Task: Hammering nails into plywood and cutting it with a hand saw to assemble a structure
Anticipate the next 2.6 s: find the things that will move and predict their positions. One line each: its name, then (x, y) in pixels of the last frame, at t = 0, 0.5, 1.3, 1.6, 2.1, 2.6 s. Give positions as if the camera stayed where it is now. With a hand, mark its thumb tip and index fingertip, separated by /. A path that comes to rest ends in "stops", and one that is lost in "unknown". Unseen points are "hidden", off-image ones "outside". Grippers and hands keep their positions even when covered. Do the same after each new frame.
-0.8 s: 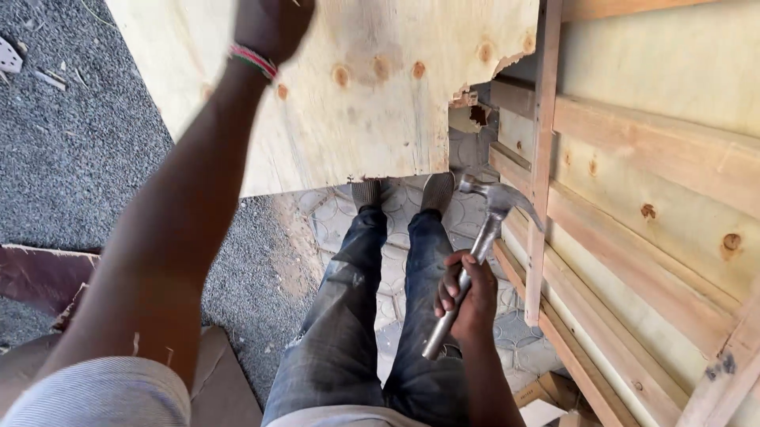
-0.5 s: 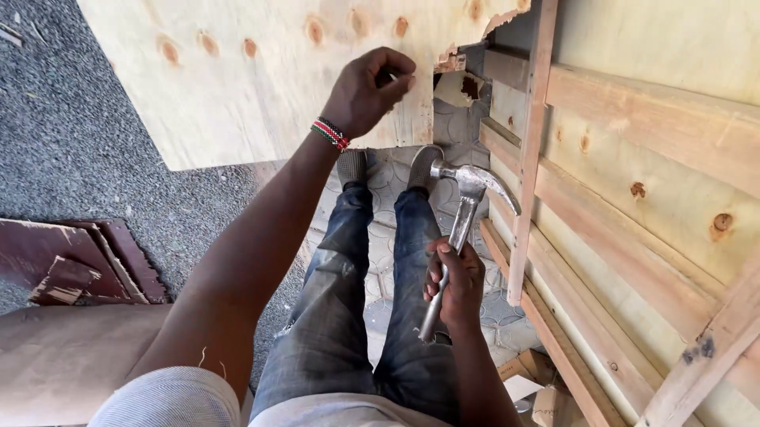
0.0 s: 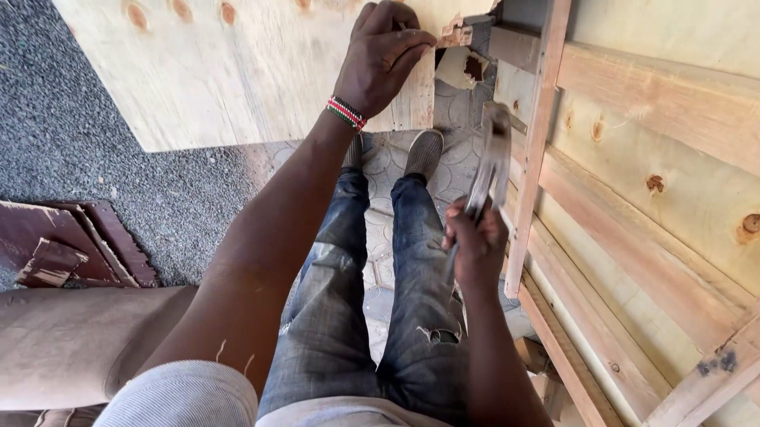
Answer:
metal claw hammer: (484, 176) (472, 108) (488, 120) (460, 102) (473, 103) (475, 122)
left hand: (427, 41)/(432, 39) (432, 44)/(433, 41) (432, 36)/(438, 30) (435, 42)/(439, 37) (435, 45)/(435, 41) (419, 64)/(436, 3)
right hand: (452, 213)/(453, 214) (472, 140)/(438, 161) (484, 149)/(450, 174) (466, 135)/(437, 160) (473, 136)/(444, 167) (475, 149)/(449, 161)

